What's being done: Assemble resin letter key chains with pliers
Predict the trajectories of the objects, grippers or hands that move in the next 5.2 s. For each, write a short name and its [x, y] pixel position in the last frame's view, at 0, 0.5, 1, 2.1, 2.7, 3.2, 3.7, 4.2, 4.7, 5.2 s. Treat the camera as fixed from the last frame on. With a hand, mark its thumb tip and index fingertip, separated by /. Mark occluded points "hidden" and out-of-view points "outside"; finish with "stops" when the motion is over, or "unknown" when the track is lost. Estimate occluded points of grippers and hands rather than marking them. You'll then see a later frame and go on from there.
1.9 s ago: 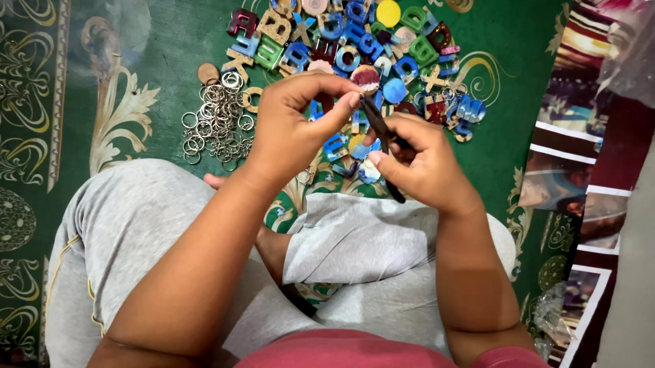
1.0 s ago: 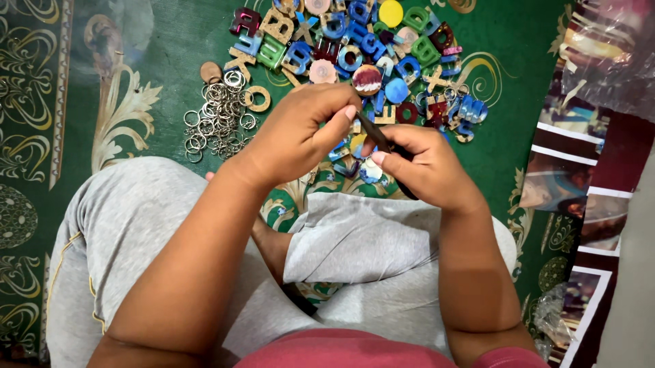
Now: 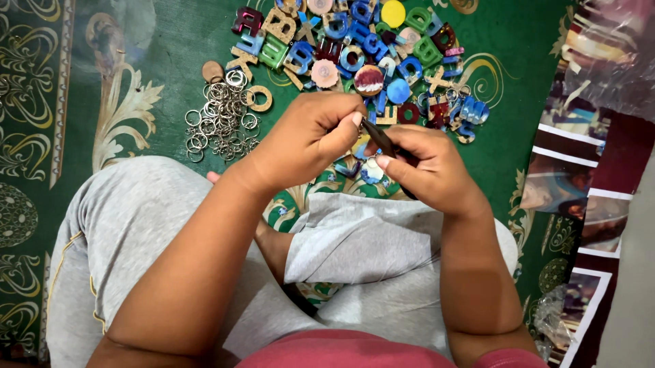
black-handled pliers: [386, 146] [385, 143] [390, 132] [396, 130] [390, 133] [403, 138] [410, 150] [413, 156] [415, 161] [416, 156]
blue resin letter E: [341, 150] [341, 150] [341, 150] [341, 150] [343, 125] [345, 104] [376, 122] [377, 134] [375, 138] [371, 129]
metal key ring with chain: [361, 125] [356, 131] [363, 111] [370, 110] [366, 113] [378, 118] [386, 139] [386, 149] [382, 153] [389, 143]
left hand: [361, 115]/[345, 141] [354, 114]/[333, 139] [327, 85]/[348, 100] [352, 157]/[326, 140] [351, 156]/[339, 138] [351, 129]/[347, 99] [352, 136]/[381, 98] [352, 144]/[382, 113] [344, 142]/[384, 131] [342, 133]/[381, 126]
right hand: [375, 159]/[367, 154] [377, 152]/[369, 138] [386, 142]/[379, 131] [388, 144]/[383, 134] [384, 146]/[378, 137] [392, 150]/[384, 146] [397, 169]/[389, 165] [401, 172]/[391, 170] [402, 178]/[390, 177] [404, 174]/[393, 170]

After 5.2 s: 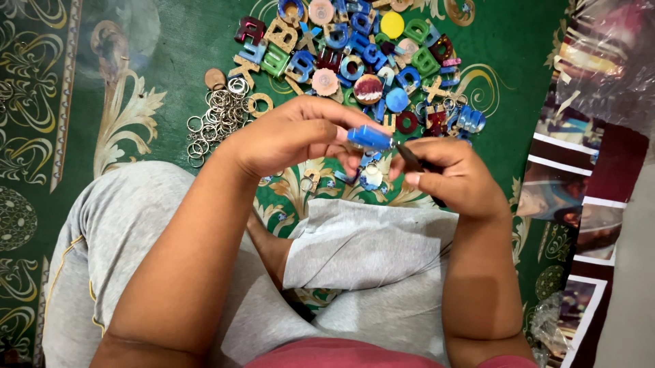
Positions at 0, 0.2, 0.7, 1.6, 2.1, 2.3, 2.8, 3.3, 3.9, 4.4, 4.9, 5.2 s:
black-handled pliers: [413, 163] [408, 141] [399, 128] [386, 129] [388, 137] [389, 138] [388, 138] [390, 136] [386, 136] [417, 119] [390, 128] [385, 135]
blue resin letter E: [369, 138] [368, 118] [358, 112] [365, 122] [363, 124] [366, 128] [367, 133] [369, 132] [367, 128] [371, 134] [368, 126] [365, 126]
metal key ring with chain: [387, 150] [389, 117] [377, 99] [364, 102] [367, 104] [371, 107] [373, 110] [373, 107] [368, 101] [371, 109] [370, 101] [367, 99]
left hand: [341, 140]/[379, 133] [340, 127]/[380, 105] [371, 125]/[368, 99] [360, 102]/[361, 100] [363, 98]/[373, 103] [366, 99]/[377, 105] [368, 105]/[379, 111] [369, 104]/[377, 110] [364, 103]/[371, 107] [369, 109]/[371, 111] [361, 100]/[367, 105] [360, 97]/[370, 103]
right hand: [401, 180]/[390, 176] [400, 159]/[392, 153] [396, 145]/[386, 142] [386, 146]/[379, 135] [404, 149]/[392, 133] [398, 157]/[388, 140] [380, 149]/[386, 143] [382, 146]/[379, 138] [381, 143]/[372, 142] [388, 127]/[391, 121] [398, 147]/[386, 112] [395, 152]/[381, 122]

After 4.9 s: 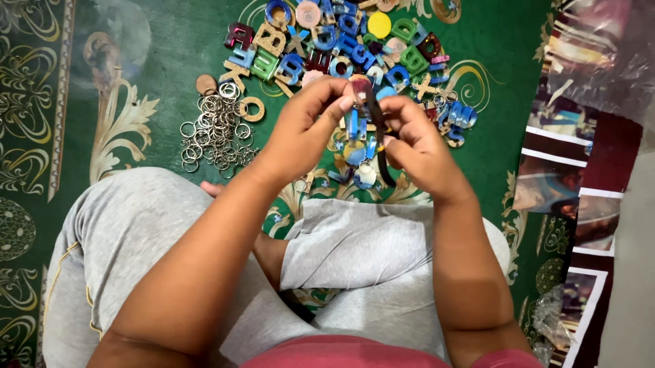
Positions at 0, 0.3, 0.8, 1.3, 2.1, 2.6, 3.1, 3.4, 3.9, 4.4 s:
black-handled pliers: [378, 125] [373, 132] [373, 131] [373, 122] [441, 109] [481, 130] [428, 112] [406, 107] [399, 104] [394, 95]
blue resin letter E: [353, 123] [349, 123] [353, 131] [344, 123] [411, 123] [456, 144] [457, 148] stops
metal key ring with chain: [358, 99] [354, 98] [357, 103] [342, 102] hidden hidden hidden [453, 136] stops
left hand: [346, 98]/[352, 103] [345, 95]/[355, 100] [351, 103]/[361, 108] [340, 99]/[346, 103] [330, 106]/[335, 103] [279, 77]/[281, 72] [285, 137]/[286, 139] [273, 126]/[271, 130] [266, 130]/[264, 135] [332, 100]/[326, 101]
right hand: [386, 143]/[373, 109] [384, 148]/[369, 119] [365, 144]/[366, 125] [353, 136]/[366, 119] [418, 117]/[421, 114] [473, 125]/[478, 142] [423, 121]/[409, 122] [403, 117]/[392, 123] [395, 111]/[385, 117] [380, 105]/[370, 103]

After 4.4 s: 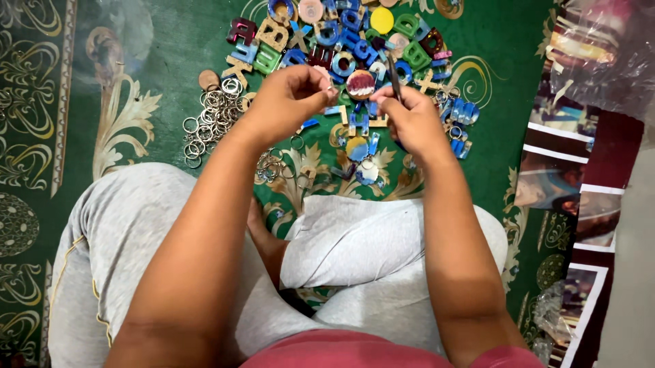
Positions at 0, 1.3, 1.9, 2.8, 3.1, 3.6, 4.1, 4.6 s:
black-handled pliers: [396, 90] [402, 95] [405, 84] [398, 93] [382, 101] [376, 119] stops
metal key ring with chain: [332, 93] [350, 95] [365, 93] [349, 87] [344, 81] [345, 82] [350, 88] [351, 91]
left hand: [334, 94]/[328, 96] [337, 84]/[334, 85] [361, 98]/[359, 90] [342, 85]/[344, 87] [339, 79]/[338, 78] [340, 79]/[342, 81] [345, 86]/[344, 95] [346, 89]/[343, 97]
right hand: [381, 100]/[372, 98] [373, 95]/[371, 93] [373, 95]/[370, 92] [394, 110]/[363, 82] [381, 130]/[357, 84] [381, 127]/[354, 114] [369, 131]/[353, 118] [370, 133]/[353, 120]

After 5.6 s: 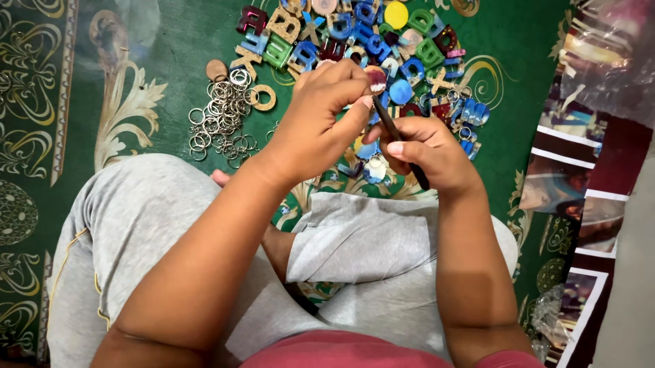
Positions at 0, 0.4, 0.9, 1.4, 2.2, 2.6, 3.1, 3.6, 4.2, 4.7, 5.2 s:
black-handled pliers: [392, 130] [388, 133] [391, 137] [390, 133] [414, 113] [408, 113] [410, 116] [411, 127] [411, 147] [415, 148] [402, 109]
light blue and gold resin letter L: [352, 109] [352, 109] [352, 109] [352, 109] [352, 109] [348, 112] [342, 70] [374, 80] [376, 114] [375, 119] [372, 87]
metal key ring with chain: [372, 95] [368, 98] [369, 105] [363, 107] [393, 88] [386, 87] [382, 92] [387, 102] [386, 125] [387, 128] [384, 76]
left hand: [366, 100]/[357, 120] [366, 99]/[355, 120] [369, 101]/[353, 125] [361, 104]/[346, 124] [333, 114]/[339, 93] [336, 131]/[336, 116] [332, 66]/[330, 47] [370, 82]/[374, 72] [378, 106]/[383, 99] [376, 107]/[384, 107] [381, 89]/[377, 66]
right hand: [390, 147]/[370, 143] [385, 149]/[368, 140] [388, 152]/[370, 143] [388, 146]/[372, 125] [410, 128]/[401, 105] [404, 131]/[394, 109] [409, 132]/[392, 116] [405, 139]/[389, 126] [406, 159]/[386, 151] [407, 160]/[389, 150] [399, 125]/[385, 109]

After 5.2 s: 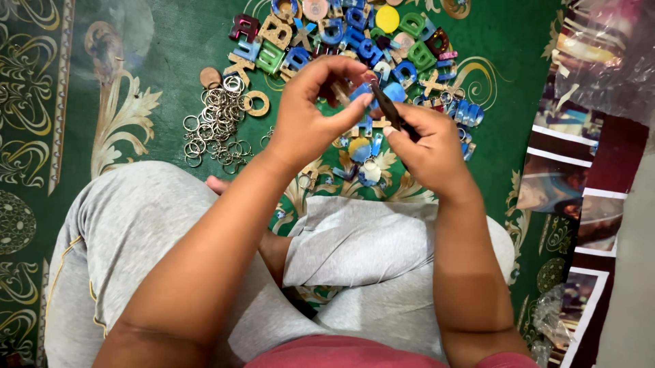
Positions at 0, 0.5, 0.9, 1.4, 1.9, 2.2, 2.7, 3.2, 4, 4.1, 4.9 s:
black-handled pliers: [392, 113] [384, 116] [384, 125] [383, 125] [385, 129] [385, 129] [382, 123] [381, 126] [382, 126] [382, 126] [378, 115]
light blue and gold resin letter L: [354, 94] [352, 103] hidden hidden hidden hidden hidden hidden hidden hidden [359, 116]
metal key ring with chain: [372, 82] [362, 89] [358, 90] [371, 92] [373, 97] [373, 96] [367, 92] [366, 95] [369, 93] [369, 92] hidden
left hand: [369, 95]/[364, 72] [357, 85]/[361, 86] [354, 80]/[356, 86] [365, 91]/[368, 93] [368, 98]/[370, 104] [368, 97]/[371, 100] [364, 88]/[368, 90] [362, 90]/[366, 92] [364, 92]/[366, 92] [363, 93]/[366, 92] [352, 110]/[357, 105]
right hand: [389, 130]/[375, 114] [382, 132]/[370, 115] [395, 138]/[367, 122] [394, 145]/[389, 120] [375, 146]/[390, 123] [376, 144]/[388, 121] [374, 137]/[383, 112] [390, 143]/[387, 114] [372, 141]/[384, 118] [372, 141]/[384, 119] [357, 125]/[364, 118]

